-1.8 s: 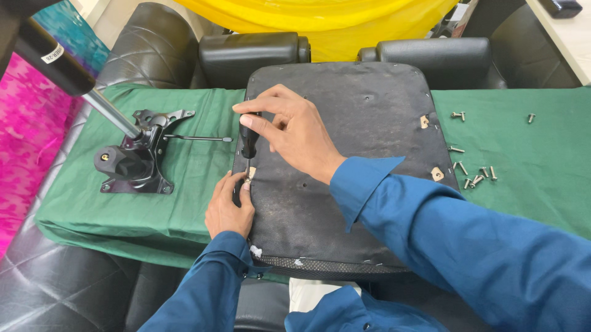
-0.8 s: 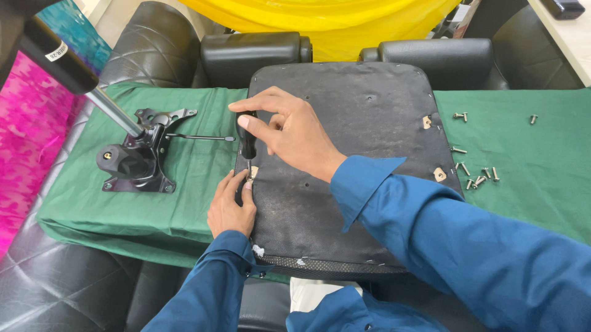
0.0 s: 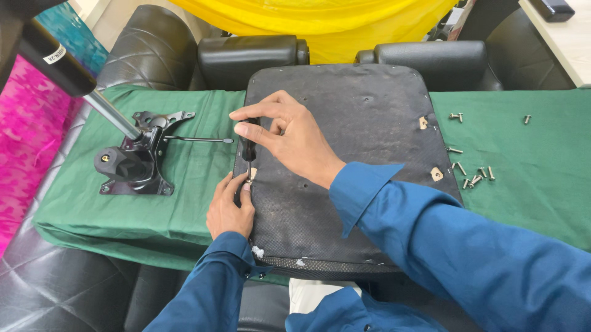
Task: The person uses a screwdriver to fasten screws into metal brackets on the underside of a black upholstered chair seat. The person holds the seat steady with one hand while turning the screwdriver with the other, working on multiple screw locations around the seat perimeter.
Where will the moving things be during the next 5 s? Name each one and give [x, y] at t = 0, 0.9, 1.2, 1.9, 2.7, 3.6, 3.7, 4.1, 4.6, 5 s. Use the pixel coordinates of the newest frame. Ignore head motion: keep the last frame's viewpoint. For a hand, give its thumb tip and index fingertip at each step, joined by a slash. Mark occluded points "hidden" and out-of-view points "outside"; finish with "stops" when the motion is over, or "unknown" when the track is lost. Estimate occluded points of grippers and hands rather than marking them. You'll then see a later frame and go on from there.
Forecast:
black-handled screwdriver: [248, 147] [251, 144] [249, 145] [254, 147] [258, 145] [259, 146] stops
left hand: [246, 185]/[244, 173] [245, 184]/[244, 172] [244, 183]/[244, 172] [252, 184]/[242, 177] [260, 183]/[245, 176] stops
right hand: [241, 130]/[232, 117] [256, 123]/[238, 110] [249, 130]/[238, 111] [254, 131]/[250, 114] [267, 124]/[250, 108] [267, 131]/[252, 112] [259, 134]/[252, 113] [261, 136]/[254, 116] [262, 135]/[257, 116] [271, 134]/[256, 123]

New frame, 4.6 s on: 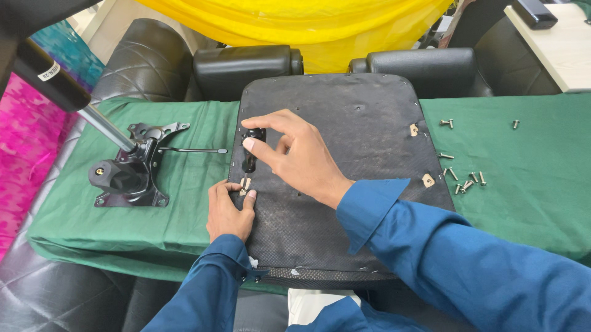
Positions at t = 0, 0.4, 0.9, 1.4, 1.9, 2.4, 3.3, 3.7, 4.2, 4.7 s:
black-handled screwdriver: [249, 159] [250, 161] [258, 157] [263, 152] [323, 151] [321, 163] stops
left hand: [252, 193]/[236, 187] [251, 193]/[236, 186] [251, 192]/[237, 185] [250, 193]/[236, 187] [246, 188]/[238, 187] [247, 185]/[243, 183] [243, 189]/[244, 183] [241, 188]/[239, 183] stops
right hand: [251, 147]/[246, 128] [260, 145]/[245, 135] [259, 149]/[252, 122] [271, 138]/[271, 114] [336, 164]/[344, 154] [334, 191]/[337, 167] stops

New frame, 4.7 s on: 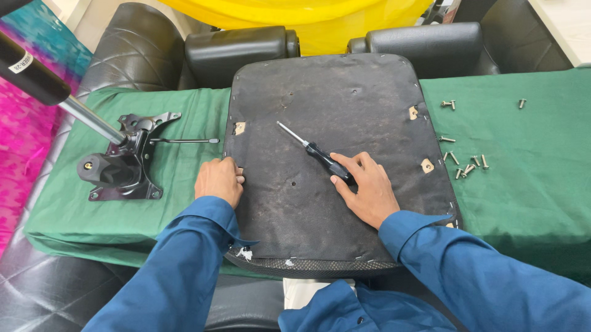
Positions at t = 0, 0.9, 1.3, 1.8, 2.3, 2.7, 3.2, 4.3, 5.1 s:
black-handled screwdriver: [316, 152] [316, 153] [315, 154] [316, 153] [317, 152] [320, 152] [320, 152] [320, 152] [307, 125]
silver screw: hidden hidden hidden hidden hidden [320, 153] [366, 155] [460, 153] [460, 153]
left hand: [234, 179]/[237, 174] [239, 178]/[234, 175] [239, 182]/[239, 172] [240, 175]/[238, 173] [246, 158]/[246, 153] [316, 157]/[316, 153] [354, 161]/[348, 143] [293, 190]/[271, 154] [283, 153]/[289, 141]
right hand: [333, 181]/[333, 156] [333, 181]/[333, 156] [333, 182]/[332, 156] [334, 181]/[332, 155] [333, 181]/[333, 156] [335, 176]/[342, 145] [371, 160]/[367, 152] [374, 141]/[377, 128] [305, 124]/[313, 92]

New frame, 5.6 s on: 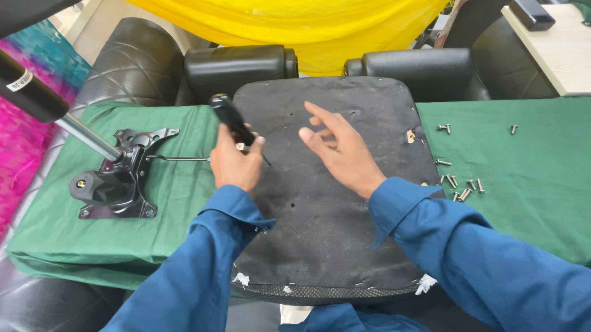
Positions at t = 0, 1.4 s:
black-handled screwdriver: [240, 129] [191, 119]
left hand: [262, 138]/[244, 127] [209, 122]/[196, 116]
right hand: [304, 136]/[308, 106] [321, 200]/[323, 172]

